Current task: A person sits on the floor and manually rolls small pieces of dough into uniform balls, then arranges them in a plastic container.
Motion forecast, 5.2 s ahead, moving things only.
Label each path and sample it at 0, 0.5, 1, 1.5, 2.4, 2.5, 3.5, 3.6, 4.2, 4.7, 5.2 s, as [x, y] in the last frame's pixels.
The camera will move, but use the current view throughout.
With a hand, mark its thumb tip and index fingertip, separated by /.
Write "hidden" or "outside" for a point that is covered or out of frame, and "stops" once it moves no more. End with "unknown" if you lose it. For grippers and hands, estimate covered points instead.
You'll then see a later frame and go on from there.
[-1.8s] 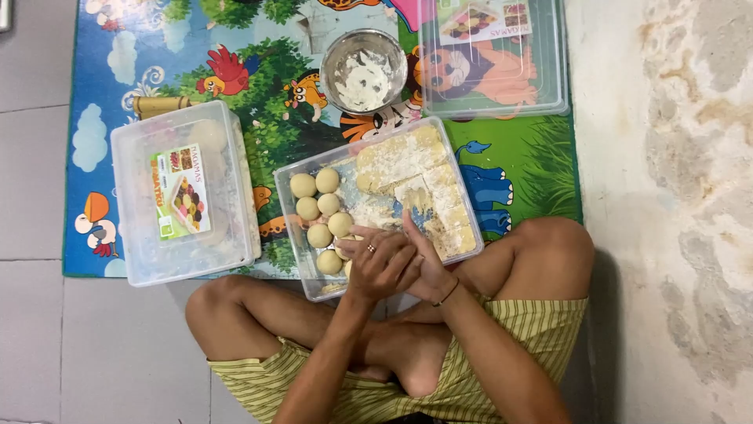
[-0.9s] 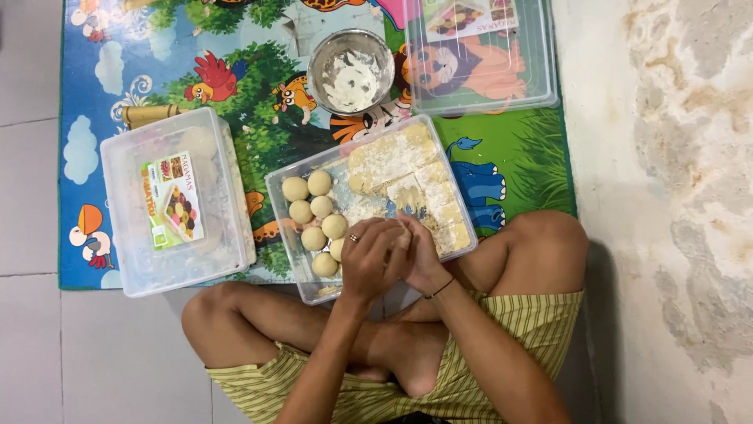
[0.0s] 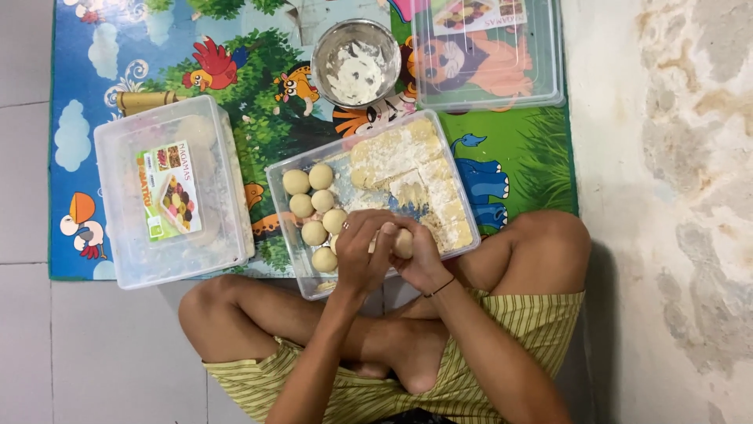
round dough ball: [402, 243] hidden hidden hidden [409, 235] [405, 242] [417, 234] [407, 241] [260, 252] [428, 227] [291, 226]
left hand: [387, 219]/[399, 224] [401, 235]/[401, 235] [426, 232]/[423, 235] [413, 240]/[408, 232] [413, 242]/[408, 232] [414, 244]/[407, 222] [387, 243]/[382, 226] [407, 248]/[401, 230] [220, 248]/[255, 235] [358, 235]/[368, 227] [258, 211]/[273, 209]
right hand: [398, 214]/[396, 230] [418, 199]/[355, 212] [410, 220]/[394, 225] [411, 199]/[365, 215] [405, 205]/[396, 216] [393, 200]/[391, 218] [416, 209]/[407, 217] [403, 210]/[393, 213] [420, 206]/[398, 208] [433, 205]/[418, 211] [428, 200]/[408, 198]

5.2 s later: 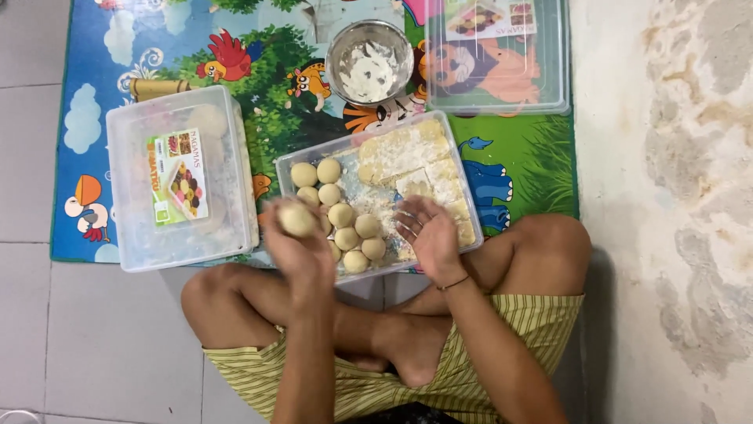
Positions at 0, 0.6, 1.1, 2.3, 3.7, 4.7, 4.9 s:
round dough ball: [296, 219] [449, 223] [421, 232] [377, 245] hidden hidden [439, 231]
left hand: [265, 203]/[280, 201] [401, 239]/[404, 225] [380, 234]/[396, 231] [363, 226]/[374, 229] [401, 223]/[420, 227] [411, 232]/[408, 243] [412, 249]/[418, 234]
right hand: [431, 200]/[412, 197] [459, 200]/[446, 206] [427, 210]/[407, 217] [386, 229]/[382, 225] [433, 203]/[405, 212] [433, 201]/[413, 211] [443, 204]/[435, 215]

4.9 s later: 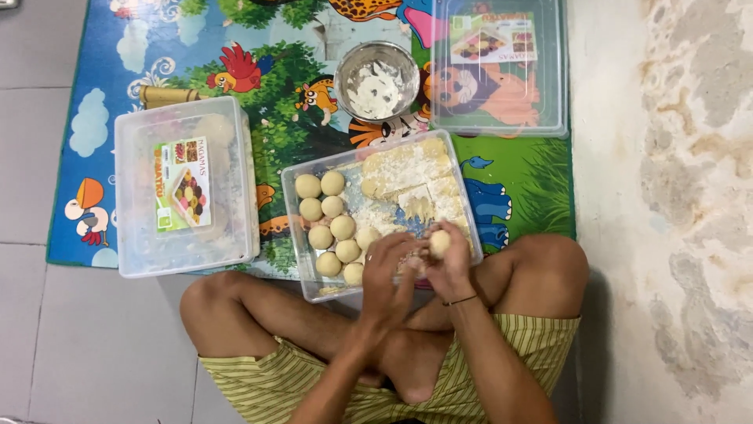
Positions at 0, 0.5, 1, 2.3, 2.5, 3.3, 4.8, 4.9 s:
round dough ball: [440, 243] [350, 251] [431, 252] [388, 267] [370, 259] [380, 269] [427, 241] [436, 236]
left hand: [416, 259]/[422, 244] [337, 236]/[344, 238] [417, 266]/[418, 248] [372, 246]/[387, 253] [352, 238]/[364, 246] [372, 248]/[381, 252] [382, 250]/[383, 237] [377, 252]/[388, 245]
right hand: [445, 217]/[437, 227] [418, 227]/[401, 230] [432, 225]/[427, 242] [390, 248]/[389, 254] [418, 227]/[405, 233] [391, 246]/[383, 242] [435, 224]/[428, 222] [433, 224]/[430, 221]

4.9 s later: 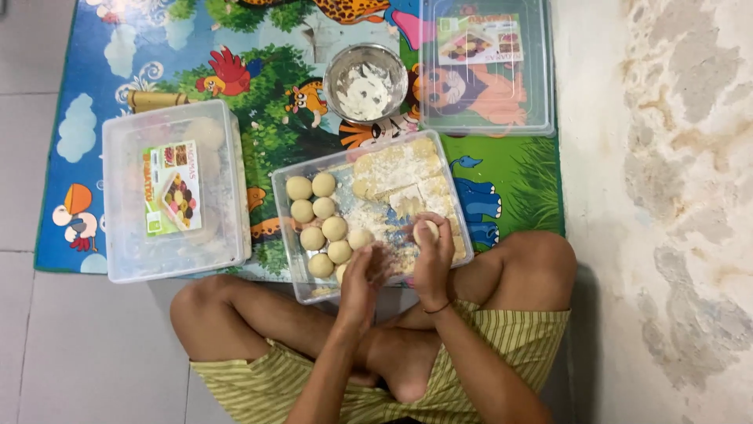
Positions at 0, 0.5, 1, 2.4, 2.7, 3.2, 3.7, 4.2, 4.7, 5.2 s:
round dough ball: [425, 233] [329, 248] hidden [392, 258] [409, 253] [390, 239] [373, 226] [357, 214] [352, 209] [346, 204]
left hand: [367, 250]/[379, 243] [333, 238]/[334, 232] [362, 245]/[381, 254] [387, 232]/[404, 250] [360, 231]/[377, 230] [358, 233]/[379, 247] [370, 241]/[388, 250] [372, 214]/[361, 202] [369, 215]/[369, 198] [355, 208]/[346, 194]
right hand: [422, 221]/[419, 218] [398, 226]/[383, 224] [394, 238]/[381, 250] [399, 222]/[404, 244] [416, 223]/[400, 244] [406, 223]/[386, 232] [405, 235]/[392, 237] [430, 210]/[418, 214] [453, 203]/[439, 205] [469, 201]/[459, 201]

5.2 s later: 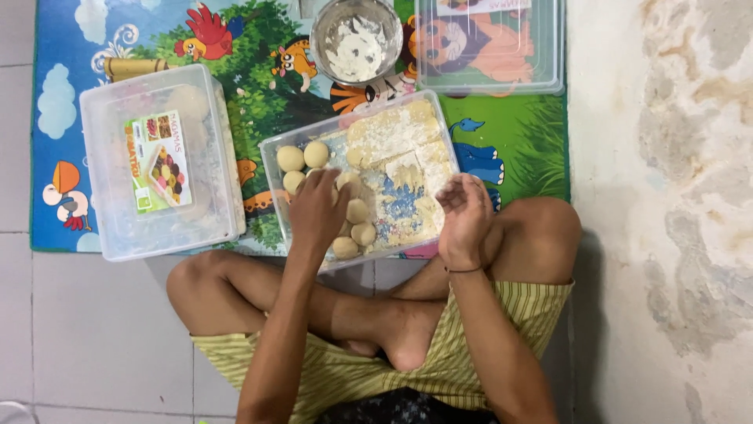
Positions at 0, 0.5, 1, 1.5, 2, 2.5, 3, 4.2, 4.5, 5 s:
left hand: [348, 188]/[338, 173] [281, 251]/[270, 242] [272, 222]/[266, 216] [267, 217]/[260, 208] [348, 229]/[348, 205] [407, 184]/[379, 171] [385, 171]/[358, 173] [390, 175]/[381, 170] [400, 173]/[372, 166] [387, 172]/[380, 166]
right hand: [470, 177]/[459, 177] [476, 163]/[484, 174] [452, 169]/[459, 160] [447, 176]/[453, 165] [444, 178]/[449, 166] [440, 176]/[444, 165] stops

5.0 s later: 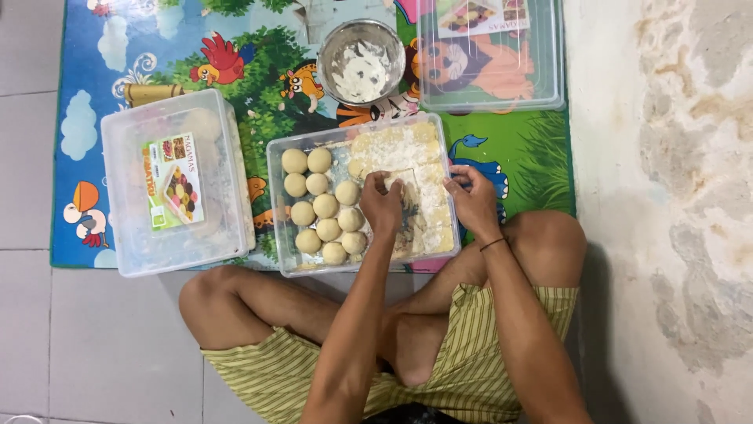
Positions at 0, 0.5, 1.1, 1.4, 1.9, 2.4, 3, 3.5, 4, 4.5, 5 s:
floury piece of cut dough: [404, 186] [401, 185] [401, 181] [399, 182] [396, 205] hidden hidden hidden hidden [399, 193] [403, 162]
left hand: [393, 181]/[386, 175] [400, 201]/[382, 181] [416, 182]/[390, 173] [405, 179]/[393, 176] [402, 213]/[400, 201] [406, 197]/[398, 175] [412, 189]/[398, 178] [400, 194]/[391, 174] [404, 191]/[395, 184] [398, 183]/[392, 175] [412, 156]/[411, 142]

